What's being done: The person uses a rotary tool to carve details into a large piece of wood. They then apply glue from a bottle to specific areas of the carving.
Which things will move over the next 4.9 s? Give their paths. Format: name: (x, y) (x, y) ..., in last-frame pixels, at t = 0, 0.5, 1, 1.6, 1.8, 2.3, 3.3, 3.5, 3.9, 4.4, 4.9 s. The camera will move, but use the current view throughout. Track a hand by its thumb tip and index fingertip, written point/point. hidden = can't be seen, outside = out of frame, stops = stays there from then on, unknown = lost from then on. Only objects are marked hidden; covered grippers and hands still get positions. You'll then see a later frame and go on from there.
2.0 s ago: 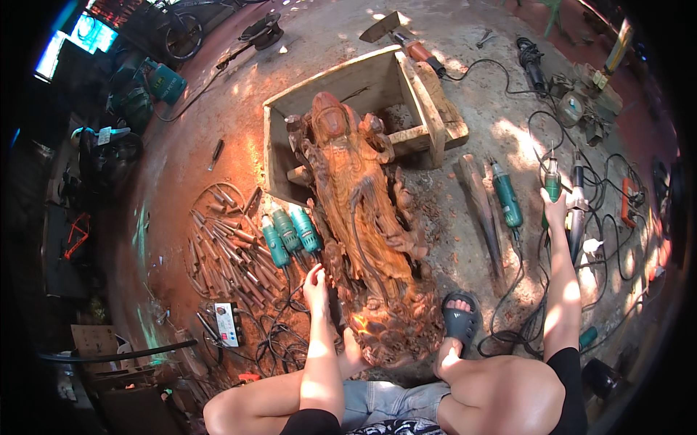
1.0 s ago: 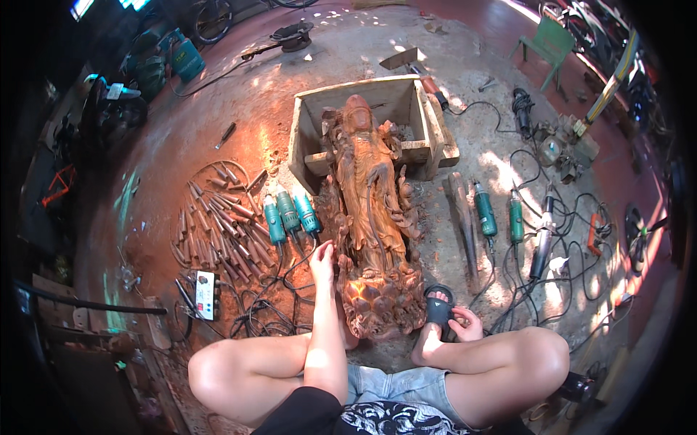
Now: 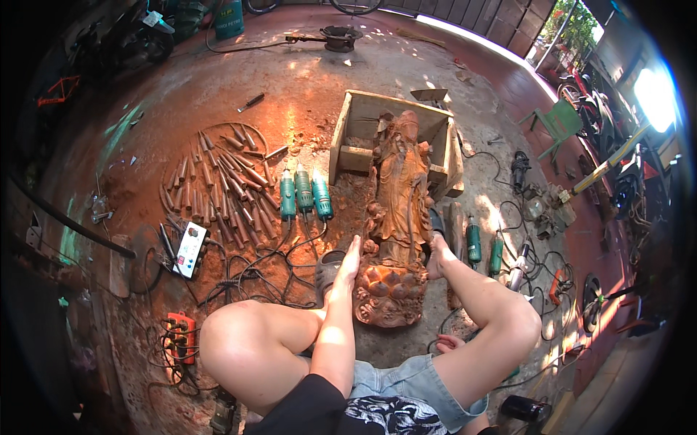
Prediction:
carved wooden statue: (399, 215) (421, 218) (427, 222) (434, 221) (436, 222) (442, 220) (440, 221) (442, 225) (440, 226) (429, 231) (432, 256)
left hand: (354, 234)/(361, 235) (392, 248)/(380, 247) (405, 253)/(386, 249) (423, 263)/(394, 251) (430, 267)/(399, 251) (442, 270)/(411, 252) (432, 262)/(415, 250) (411, 259)/(404, 249) (398, 261)/(403, 254) (394, 263)/(399, 264) (399, 277)/(411, 280)
right hand: (437, 340)/(438, 331) (464, 298)/(466, 291) (457, 297)/(457, 290) (459, 303)/(460, 296) (460, 305)/(461, 297) (468, 309)/(468, 301) (479, 307)/(479, 300) (475, 308)/(476, 300) (471, 310)/(471, 303) (471, 313)/(471, 307) (471, 313)/(471, 310)

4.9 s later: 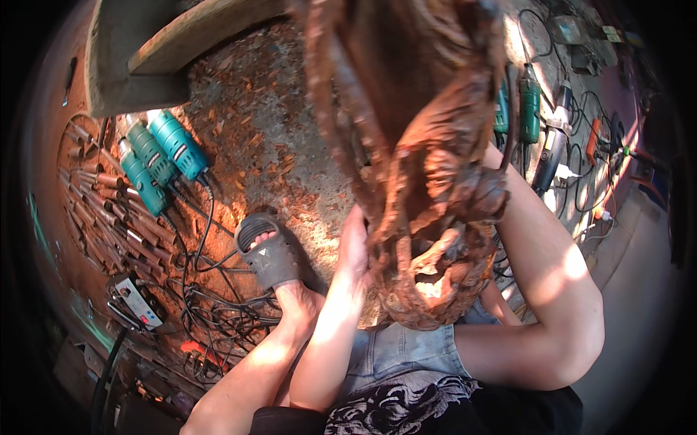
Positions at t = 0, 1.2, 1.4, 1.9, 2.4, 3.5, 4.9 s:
carved wooden statue: (419, 147) (443, 137) (429, 137) (417, 124) (374, 126) (277, 126) (277, 108)
left hand: (368, 197)/(391, 191) (364, 183)/(369, 170) (340, 184)/(348, 166) (359, 231)/(360, 200) (343, 241)/(333, 193) (228, 187)/(256, 160) (230, 199)/(242, 183)
right hand: (497, 227)/(495, 207) (509, 239)/(507, 218) (505, 228)/(502, 205) (483, 219)/(481, 194) (444, 230)/(445, 203) (405, 254)/(396, 216) (425, 259)/(426, 233)

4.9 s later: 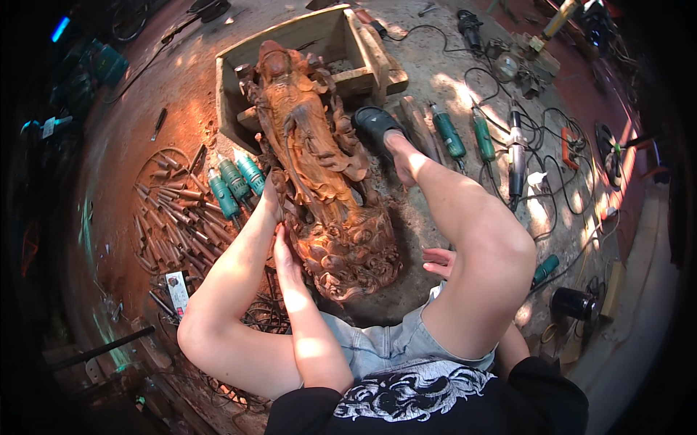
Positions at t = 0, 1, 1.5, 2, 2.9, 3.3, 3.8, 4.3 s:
carved wooden statue: (318, 169) (323, 162) (361, 153) (377, 159) (391, 155) (387, 152) (375, 151) (372, 154)
left hand: (283, 224)/(292, 218) (300, 231)/(320, 226) (340, 228)/(344, 230) (352, 238)/(352, 229) (364, 220)/(385, 214) (363, 222)/(383, 216) (363, 219)/(378, 218) (347, 228)/(363, 226)
right hand: (426, 268)/(427, 253) (460, 239)/(456, 223) (447, 252)/(443, 214) (446, 251)/(445, 213) (451, 231)/(447, 214) (452, 235)/(449, 215) (437, 244)/(442, 214) (422, 256)/(426, 229)

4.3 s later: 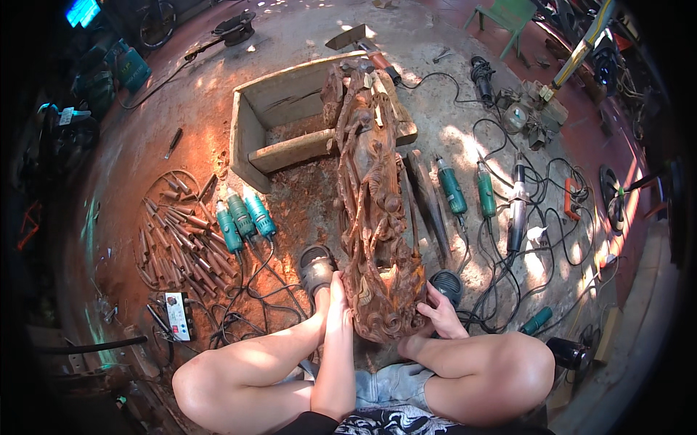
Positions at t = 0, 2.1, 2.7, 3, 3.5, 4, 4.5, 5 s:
carved wooden statue: (375, 204) (366, 164) (373, 177) (369, 176) (370, 176) (376, 192) (377, 194) (381, 200)
left hand: (344, 273)/(360, 273) (337, 70)/(343, 82) (332, 59)/(344, 63) (350, 65)/(350, 68) (352, 65)/(349, 72) (361, 60)/(358, 71) (357, 62)/(354, 72) (342, 102)/(328, 89)
right hand: (415, 307)/(421, 281) (434, 313)/(431, 304) (441, 297)/(440, 295) (436, 296)/(438, 293) (439, 298)/(439, 295) (445, 299)/(448, 286) (442, 300)/(448, 292) (439, 294)/(446, 286)

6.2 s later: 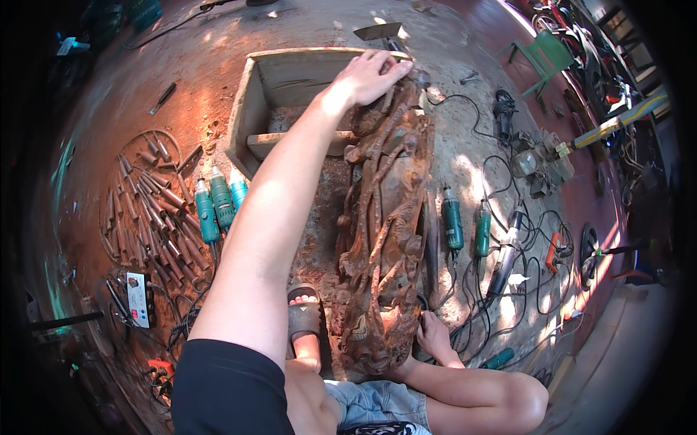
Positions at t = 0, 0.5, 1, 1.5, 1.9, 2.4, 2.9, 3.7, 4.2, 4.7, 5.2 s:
carved wooden statue: (388, 223) (380, 223) (379, 233) (372, 230) (376, 217) (323, 231) (374, 222) hidden hidden hidden hidden
small white glue bottle: (516, 279) (516, 279) (516, 279) (516, 279) (516, 279) (510, 286) (529, 269) (448, 187) (452, 184) stops
left hand: (410, 66)/(389, 67) (400, 69)/(386, 61) (417, 84)/(391, 65) (415, 88)/(395, 76) (406, 76)/(392, 68) (350, 52)/(348, 52) (413, 72)/(392, 63) unknown
right hand: (416, 324)/(421, 316) (416, 331)/(420, 320) (396, 306)/(393, 294) (421, 315)/(418, 309) (439, 328)/(435, 325) (502, 281)/(512, 279) (518, 269)/(523, 261) (427, 203)/(436, 181) (430, 197)/(438, 179) stops

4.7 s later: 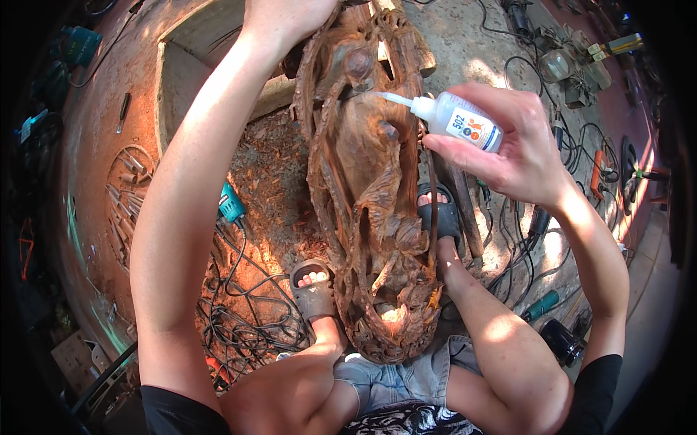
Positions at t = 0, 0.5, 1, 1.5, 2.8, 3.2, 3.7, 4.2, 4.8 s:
carved wooden statue: hidden hidden hidden hidden (352, 164) (356, 162) (358, 184) stops
small white glue bottle: (462, 122) (463, 123) (462, 123) (495, 112) (604, 98) (586, 121) (563, 272) (550, 291) (552, 291)
right hand: (429, 148)/(440, 114) (430, 148)/(439, 115) (429, 149)/(439, 118) (435, 145)/(441, 118) (436, 125)/(445, 115) (486, 136)/(477, 130) (553, 268)/(557, 261) (508, 269)/(518, 263) (473, 256)/(483, 240)

